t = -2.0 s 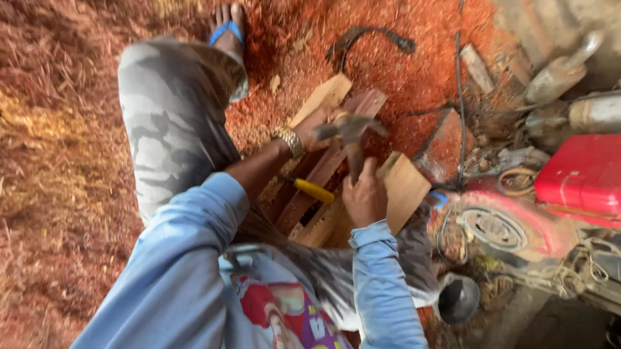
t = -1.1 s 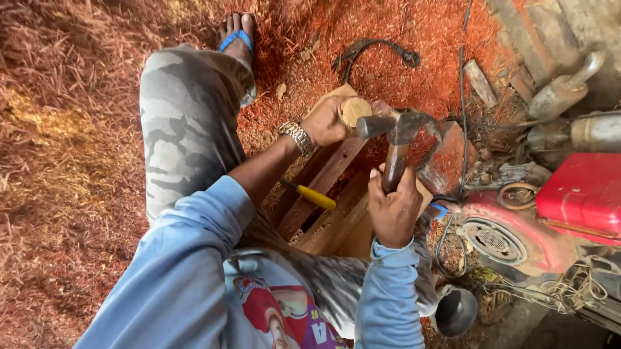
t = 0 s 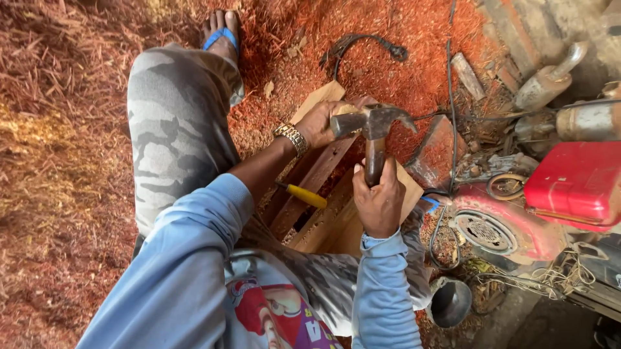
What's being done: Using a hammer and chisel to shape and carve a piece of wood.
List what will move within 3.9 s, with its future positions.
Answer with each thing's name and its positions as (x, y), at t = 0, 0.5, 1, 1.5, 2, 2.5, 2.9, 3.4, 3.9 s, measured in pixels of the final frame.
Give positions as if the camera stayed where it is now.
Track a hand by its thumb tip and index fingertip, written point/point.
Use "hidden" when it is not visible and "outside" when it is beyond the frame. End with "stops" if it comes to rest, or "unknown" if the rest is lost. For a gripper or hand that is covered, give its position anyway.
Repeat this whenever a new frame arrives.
claw hammer: (376, 143) (366, 138) (376, 139) (376, 142) (355, 140) (373, 150) (396, 141) (392, 140) (357, 146)
wide chisel with wooden handle: (342, 112) (341, 118) (343, 106) (346, 113) (340, 116) (331, 123) (339, 116) (336, 122) (330, 123)
left hand: (346, 106)/(355, 107) (350, 130)/(361, 112) (343, 126)/(349, 117) (353, 111)/(361, 108) (338, 124)/(348, 111) (342, 132)/(349, 117) (341, 103)/(353, 104) (336, 134)/(349, 124) (336, 128)/(343, 116)
right hand: (358, 166)/(373, 167) (359, 161)/(371, 160) (359, 166)/(374, 161) (361, 160)/(375, 157) (356, 166)/(370, 155) (358, 176)/(381, 161) (374, 163)/(385, 158) (372, 163)/(390, 154) (352, 166)/(369, 155)

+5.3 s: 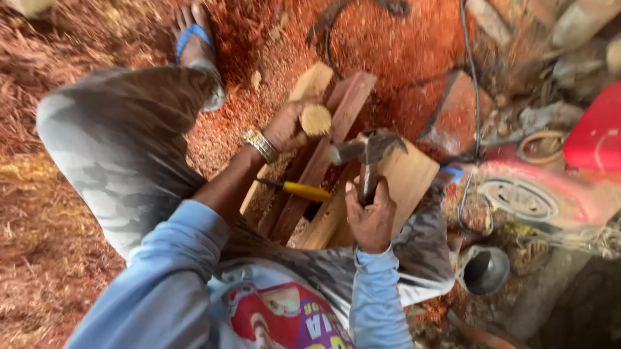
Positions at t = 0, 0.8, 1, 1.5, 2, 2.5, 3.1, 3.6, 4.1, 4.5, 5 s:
claw hammer: (369, 171) (381, 190) (383, 195) (395, 232) (391, 225) (389, 221) (384, 214) (380, 210) (377, 207) stops
wide chisel with wooden handle: (314, 120) (314, 131) (323, 141) (352, 144) (326, 124) (330, 113) stops
narrow chisel with yellow handle: (296, 188) (296, 188) (296, 188) (296, 188) (296, 188) (295, 207) (310, 137) (308, 144) (289, 183) (307, 157) (299, 165)
left hand: (315, 143)/(326, 110) (316, 141)/(329, 120) (313, 153)/(338, 124) (328, 193)/(344, 191) (339, 171)/(357, 162) (309, 213)/(317, 203) (316, 151)/(328, 142) (319, 161)/(328, 148) (288, 184)/(303, 179) (311, 166)/(312, 160) (300, 176)/(306, 169)
right hand: (349, 187)/(358, 186) (356, 198)/(364, 195) (357, 197)/(367, 196) (372, 224)/(378, 226) (369, 218)/(374, 221) (367, 216)/(372, 218) (361, 212)/(367, 214) (359, 208)/(364, 211) (356, 208)/(361, 209) stops

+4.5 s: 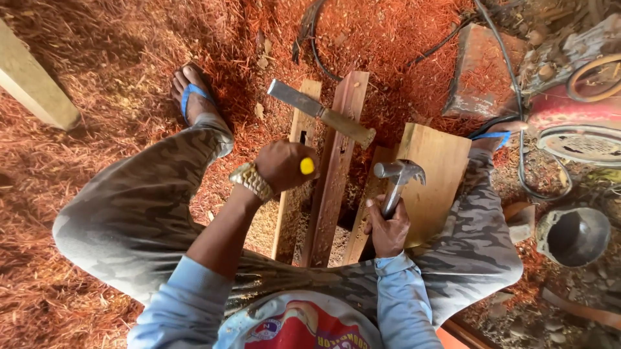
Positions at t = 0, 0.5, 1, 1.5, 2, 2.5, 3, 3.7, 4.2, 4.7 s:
claw hammer: (393, 192) (396, 191) (390, 192) (384, 185) stops
narrow chisel with yellow handle: (306, 166) (302, 175) (306, 135) (309, 156) (300, 167) (298, 183) (292, 165) stops
left hand: (315, 172)/(314, 165) (309, 183)/(313, 175) (330, 141)/(334, 128) (329, 162)/(329, 153) (321, 170)/(315, 162) (303, 197)/(310, 185) (285, 152)/(278, 142) (280, 140)/(286, 147) (281, 142)/(288, 159) (257, 118)/(275, 125)
right hand: (370, 201)/(377, 200) (371, 198)/(378, 197) (367, 200)/(375, 198) (362, 193)/(370, 190) stops

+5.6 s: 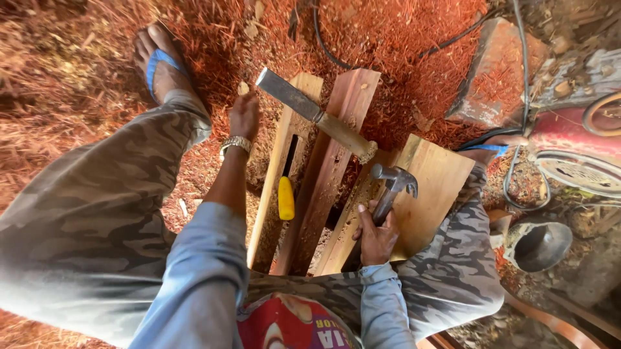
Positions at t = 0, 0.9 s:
claw hammer: (386, 200) (407, 229)
narrow chisel with yellow handle: (286, 189) (293, 154)
left hand: (252, 98)/(258, 98) (302, 160)/(302, 141)
right hand: (362, 207)/(370, 203) (379, 231)/(386, 226)

